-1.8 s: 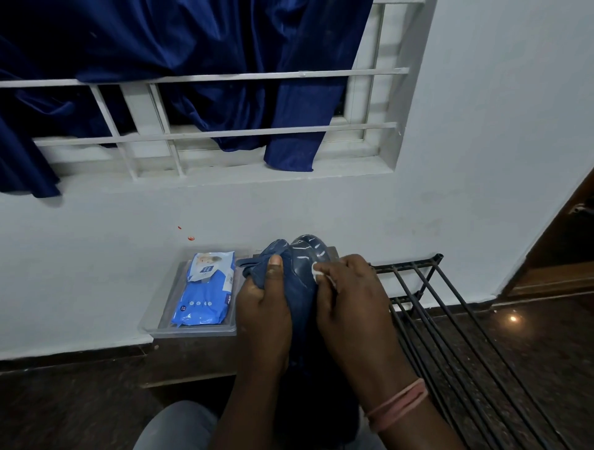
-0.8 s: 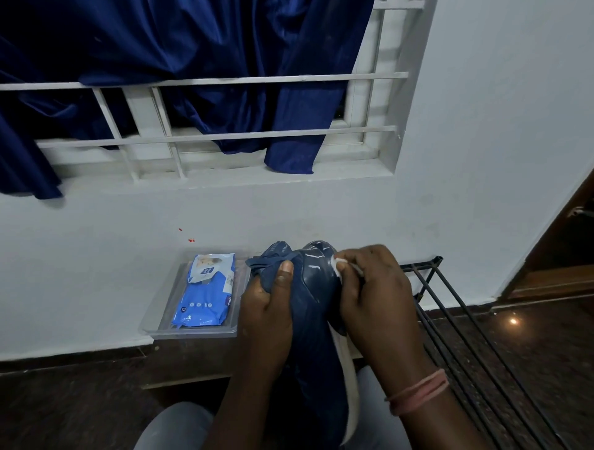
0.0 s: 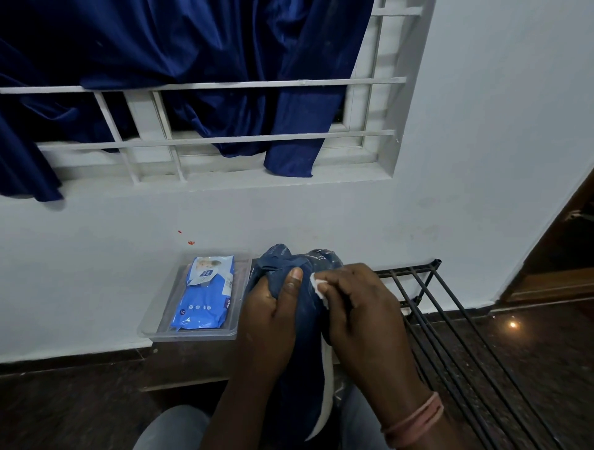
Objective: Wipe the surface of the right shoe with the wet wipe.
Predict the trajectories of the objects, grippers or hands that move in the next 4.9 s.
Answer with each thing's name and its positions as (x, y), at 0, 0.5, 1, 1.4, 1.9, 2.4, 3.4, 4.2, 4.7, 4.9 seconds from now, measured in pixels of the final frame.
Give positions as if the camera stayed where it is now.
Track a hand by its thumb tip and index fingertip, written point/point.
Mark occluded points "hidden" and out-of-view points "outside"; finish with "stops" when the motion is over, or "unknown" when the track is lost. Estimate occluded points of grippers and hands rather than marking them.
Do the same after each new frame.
navy blue sneaker: (306, 339) (313, 341) (337, 271) (346, 282) (345, 268) (348, 291) (341, 290) (336, 289) (327, 314) (323, 323)
white wet wipe: (318, 286) (340, 275) (390, 274) (375, 277) (376, 263) (387, 286) (369, 290) (356, 300) (363, 297) (361, 307)
left hand: (294, 269)/(299, 273) (299, 274)/(305, 279) (341, 261)/(341, 253) (348, 240)/(354, 246) (343, 231)/(340, 238) (359, 281)/(341, 272) (348, 269)/(344, 273) (340, 264)/(330, 278) (327, 274)/(320, 277) (319, 290)/(320, 291)
right hand: (330, 284)/(316, 278) (351, 271)/(339, 265) (398, 270)/(388, 264) (376, 279)/(371, 264) (391, 265)/(379, 253) (391, 283)/(384, 278) (378, 293)/(370, 284) (368, 300)/(358, 295) (367, 295)/(361, 296) (361, 303)/(356, 302)

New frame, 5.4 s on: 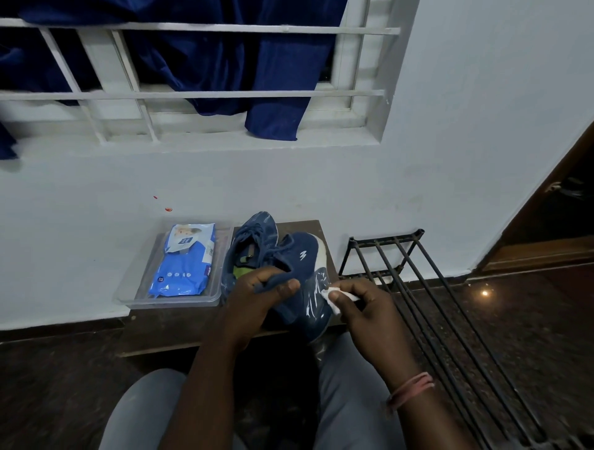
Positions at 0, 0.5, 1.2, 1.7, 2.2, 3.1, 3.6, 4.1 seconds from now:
navy blue sneaker: (303, 283) (289, 298) (283, 298) (281, 297) (282, 296) (285, 297) (286, 287) (292, 283)
white wet wipe: (335, 297) (315, 315) (314, 298) (308, 306) (296, 329) (310, 322) (314, 320) (314, 310)
left hand: (295, 283)/(296, 282) (274, 331)/(272, 326) (267, 330)/(268, 327) (270, 331)/(268, 332) (271, 331)/(271, 331) (275, 325)/(274, 321) (280, 298)/(281, 298) (286, 285)/(287, 284)
right hand: (331, 294)/(329, 290) (311, 313)/(309, 309) (309, 296)/(308, 299) (302, 305)/(301, 305) (290, 328)/(288, 330) (303, 322)/(301, 325) (306, 317)/(303, 315) (308, 306)/(303, 305)

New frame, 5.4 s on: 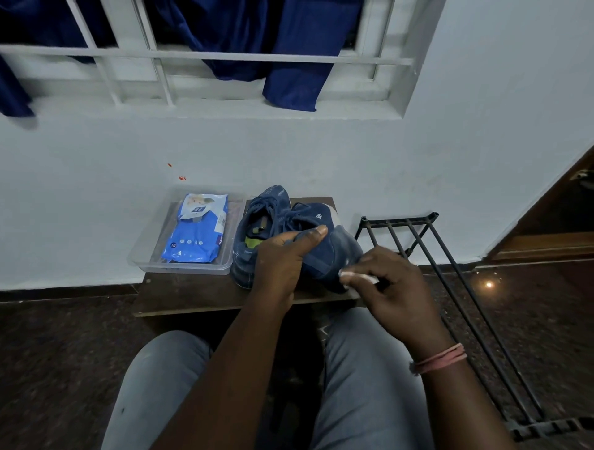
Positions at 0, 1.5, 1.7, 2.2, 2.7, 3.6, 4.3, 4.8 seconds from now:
navy blue sneaker: (320, 243) (321, 246) (319, 246) (319, 245) (330, 243) (322, 261) (321, 266) (316, 264)
white wet wipe: (356, 279) (352, 247) (349, 230) (339, 241) (349, 268) (356, 266) (344, 269) (337, 272)
left hand: (324, 231)/(322, 241) (324, 237)/(326, 244) (325, 243)/(331, 250) (329, 229)/(337, 246) (342, 227)/(347, 241) (315, 259)/(317, 274) (316, 281)/(318, 287) (309, 280)/(315, 289)
right hand: (348, 273)/(345, 273) (356, 245)/(358, 242) (346, 234)/(349, 216) (355, 246)/(338, 240) (362, 278)/(346, 274) (358, 269)/(357, 261) (342, 273)/(343, 266) (333, 274)/(335, 271)

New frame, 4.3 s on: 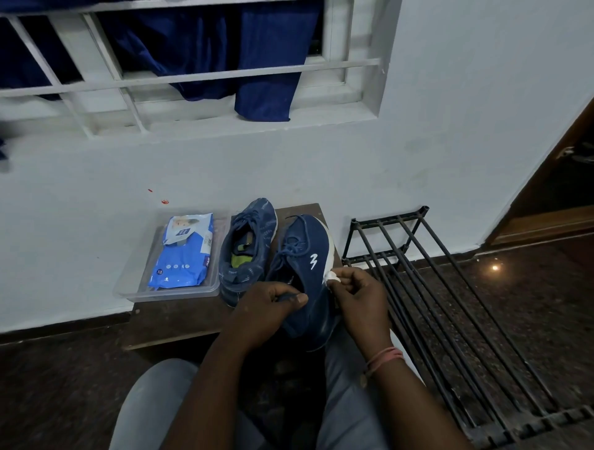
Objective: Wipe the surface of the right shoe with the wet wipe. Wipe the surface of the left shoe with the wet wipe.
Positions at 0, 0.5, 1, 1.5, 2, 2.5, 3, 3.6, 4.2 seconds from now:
navy blue sneaker: (305, 278) (301, 277) (302, 277) (303, 278) (308, 277) (315, 280) (312, 247) (306, 233) (311, 235)
navy blue sneaker: (246, 250) (246, 250) (246, 250) (246, 250) (246, 250) (246, 250) (246, 250) (250, 244) (253, 278)
white wet wipe: (331, 277) (324, 282) (317, 301) (320, 296) (335, 278) (352, 277) (338, 231) (324, 215) (294, 280)
left hand: (303, 295)/(306, 301) (295, 294)/(302, 303) (297, 294)/(303, 303) (301, 294)/(307, 301) (321, 294)/(320, 297) (300, 273)/(292, 272) (295, 236)/(297, 232) (256, 230)/(244, 253) (246, 264)/(236, 291)
right hand: (330, 283)/(330, 275) (320, 285)/(321, 281) (314, 300)/(314, 296) (317, 293)/(321, 297) (331, 280)/(333, 282) (348, 276)/(340, 274) (331, 234)/(326, 229) (307, 215)/(313, 207) (280, 275)/(277, 271)

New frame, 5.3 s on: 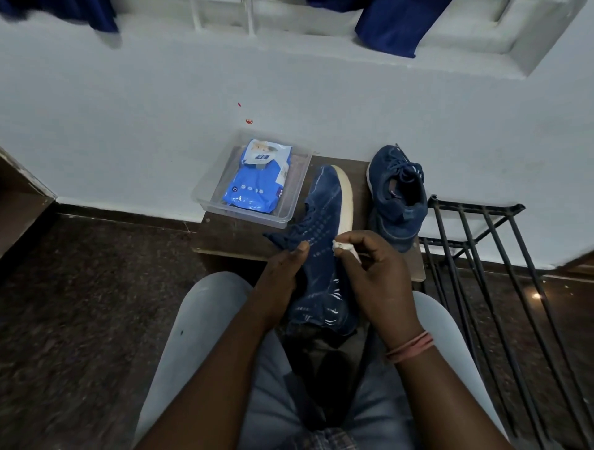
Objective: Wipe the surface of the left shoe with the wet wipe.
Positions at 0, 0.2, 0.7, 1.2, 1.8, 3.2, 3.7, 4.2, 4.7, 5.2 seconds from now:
white wet wipe: (344, 249) (332, 248) (332, 244) (309, 260) (318, 281) (315, 283) (311, 255) (302, 250) (301, 247) (310, 264)
left hand: (306, 241)/(323, 241) (302, 241)/(323, 241) (296, 235)/(323, 259) (295, 243)/(317, 249) (292, 234)/(314, 245) (289, 235)/(310, 247) (295, 235)/(299, 273) (292, 234)/(307, 259) (297, 243)/(301, 262) (297, 238)/(314, 263)
right hand: (341, 249)/(337, 240) (331, 249)/(325, 244) (334, 245)/(329, 239) (312, 261)/(305, 257) (317, 281)/(309, 273) (315, 283)/(308, 275) (315, 256)/(307, 249) (310, 248)/(300, 248) (311, 248)/(301, 248) (317, 267)/(308, 266)

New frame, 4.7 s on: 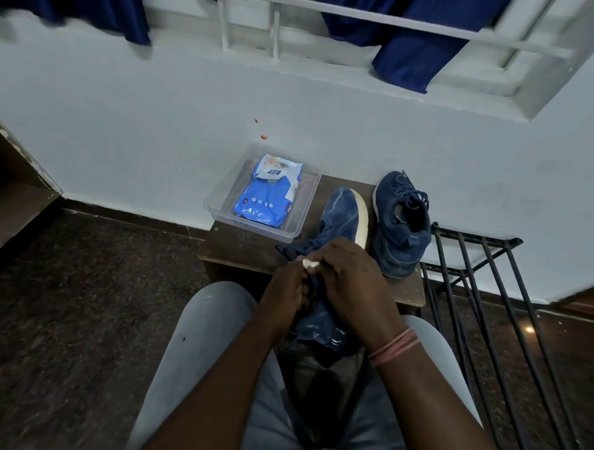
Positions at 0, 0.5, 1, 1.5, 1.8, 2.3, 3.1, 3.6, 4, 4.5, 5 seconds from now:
white wet wipe: (310, 264) (318, 282) (337, 286) (356, 278) (349, 269) (349, 264) (350, 268) hidden hidden hidden hidden
left hand: (305, 260)/(308, 279) (305, 255)/(320, 281) (304, 253)/(320, 270) (325, 256)/(326, 256) (314, 247)/(325, 247) (318, 257)/(338, 257) (315, 259)/(336, 254) (313, 251)/(327, 253) (315, 258)/(328, 263) (319, 261)/(327, 270) (318, 262)/(323, 272)
right hand: (319, 267)/(310, 266) (324, 286)/(316, 284) (340, 288)/(333, 285) (364, 281)/(355, 268) (347, 277)/(348, 271) (349, 262)/(344, 257) (345, 264)/(340, 262) (329, 280)/(324, 280) (332, 272)/(328, 273) (354, 249)/(349, 246) (344, 257)/(339, 254)

